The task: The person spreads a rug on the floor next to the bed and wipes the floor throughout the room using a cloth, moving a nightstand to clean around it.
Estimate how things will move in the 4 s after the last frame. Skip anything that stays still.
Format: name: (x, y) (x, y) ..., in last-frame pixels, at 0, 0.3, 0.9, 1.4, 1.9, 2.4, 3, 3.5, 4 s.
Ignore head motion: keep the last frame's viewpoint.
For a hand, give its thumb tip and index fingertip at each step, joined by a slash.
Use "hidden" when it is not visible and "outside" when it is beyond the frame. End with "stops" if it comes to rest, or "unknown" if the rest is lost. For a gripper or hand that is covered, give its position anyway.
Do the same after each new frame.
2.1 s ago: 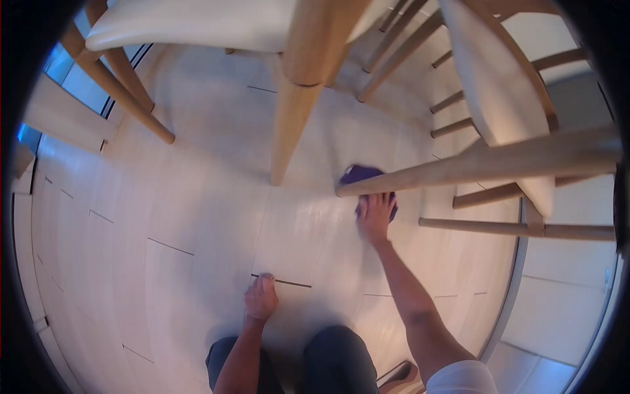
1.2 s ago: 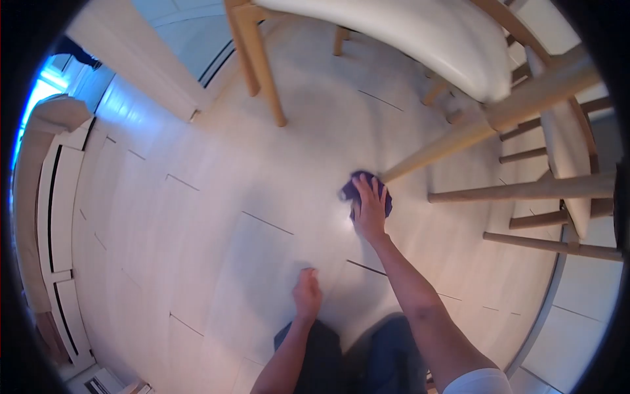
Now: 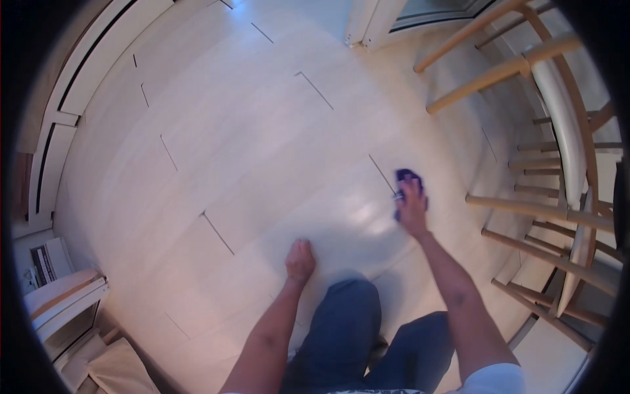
purple cloth: (409, 192) (435, 219) (434, 224) (223, 352) (332, 312) (181, 370) (175, 292) (115, 318) (115, 294)
left hand: (307, 243)/(307, 243) (308, 243)/(307, 243) (232, 368)/(230, 363) outside (221, 391)/(222, 390) (197, 381)/(189, 385) (196, 379)/(189, 381) (194, 378)/(195, 379) (193, 379)/(195, 379)
right hand: (397, 201)/(400, 184) (425, 221)/(435, 205) (419, 220)/(432, 207) (231, 360)/(217, 354) (314, 308)/(328, 303) (191, 376)/(181, 374) (168, 291)/(167, 282) (122, 326)/(114, 321) (117, 298)/(110, 291)

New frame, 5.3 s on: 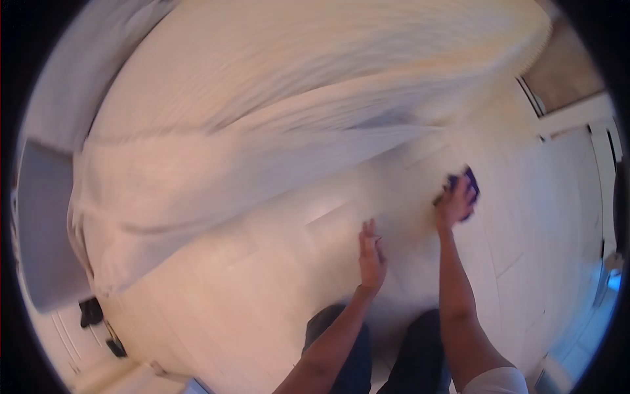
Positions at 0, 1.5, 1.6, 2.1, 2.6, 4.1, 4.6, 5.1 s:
purple cloth: (463, 192) (199, 224) (217, 242) (191, 149) (213, 66) (377, 125) (239, 199) (477, 110)
left hand: (375, 241)/(374, 230) (229, 288)/(226, 286) (229, 288)/(227, 286) (230, 286)/(232, 286) (298, 261)/(294, 251) (283, 260)/(283, 262) (283, 262)/(281, 256) (409, 172)/(406, 152)
right hand: (446, 192)/(462, 181) (211, 234)/(195, 231) (231, 251)/(216, 250) (194, 152)/(188, 146) (208, 75)/(209, 67) (360, 124)/(361, 109) (253, 215)/(239, 213) (465, 115)/(464, 102)

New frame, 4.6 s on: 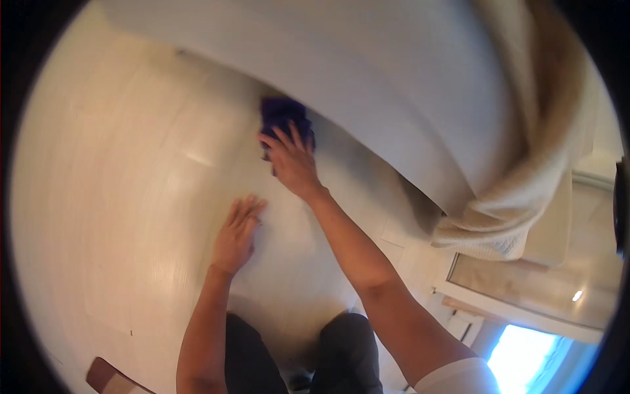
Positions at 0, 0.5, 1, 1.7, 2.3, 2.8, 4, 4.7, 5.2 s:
purple cloth: (285, 126) (425, 249) (443, 250) (445, 237) (412, 254) (326, 222) (363, 262) (348, 242) (395, 268)
cream knitted throw blanket: (522, 177) (522, 177) (522, 177) (522, 177) (522, 177) (522, 177) (522, 177) (416, 192) (363, 111)
left hand: (249, 228)/(257, 222) (389, 251)/(402, 240) (428, 253)/(435, 249) (431, 251)/(433, 249) (345, 278)/(346, 273) (184, 268)/(178, 255) (162, 229)/(154, 192) (294, 356)/(310, 354) (259, 281)/(269, 280)
right hand: (274, 153)/(265, 133) (418, 245)/(424, 238) (437, 250)/(442, 244) (440, 235)/(443, 230) (400, 252)/(409, 245) (316, 226)/(314, 228) (362, 270)/(363, 260) (335, 243)/(329, 230) (383, 275)/(391, 266)

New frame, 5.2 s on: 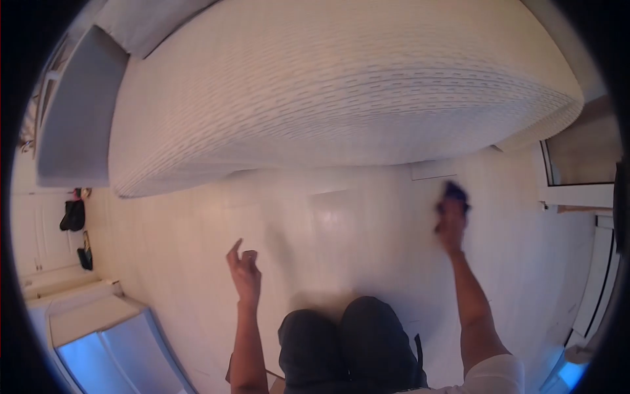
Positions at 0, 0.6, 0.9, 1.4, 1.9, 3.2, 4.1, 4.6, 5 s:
purple cloth: (454, 202) (297, 184) (309, 281) (333, 235) (398, 373) (200, 188) (269, 352) (260, 294) (300, 376)
left hand: (251, 257)/(253, 254) (240, 267)/(240, 257) (242, 265)/(243, 264) (246, 266)/(242, 255) (245, 267)/(243, 258) (236, 269)/(234, 264) (301, 371)/(301, 369) (319, 383)/(320, 382) (320, 384)/(320, 383)
right hand: (444, 216)/(446, 201) (281, 190)/(287, 178) (301, 295)/(296, 286) (313, 237)/(321, 224) (402, 362)/(410, 366) (209, 197)/(198, 192) (277, 362)/(273, 359) (262, 298)/(256, 294) (310, 381)/(307, 379)

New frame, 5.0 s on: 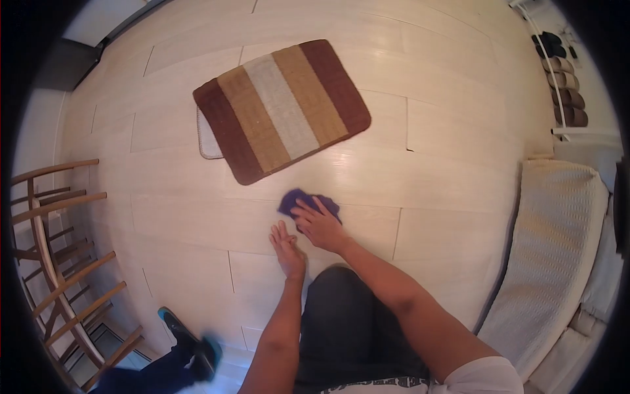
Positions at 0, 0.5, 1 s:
purple cloth: (309, 209) (494, 227) (427, 161)
left hand: (290, 238)/(291, 238) (312, 248)/(310, 238) (321, 253)/(323, 253)
right hand: (304, 228)/(303, 221) (486, 226)/(493, 216) (413, 166)/(417, 151)

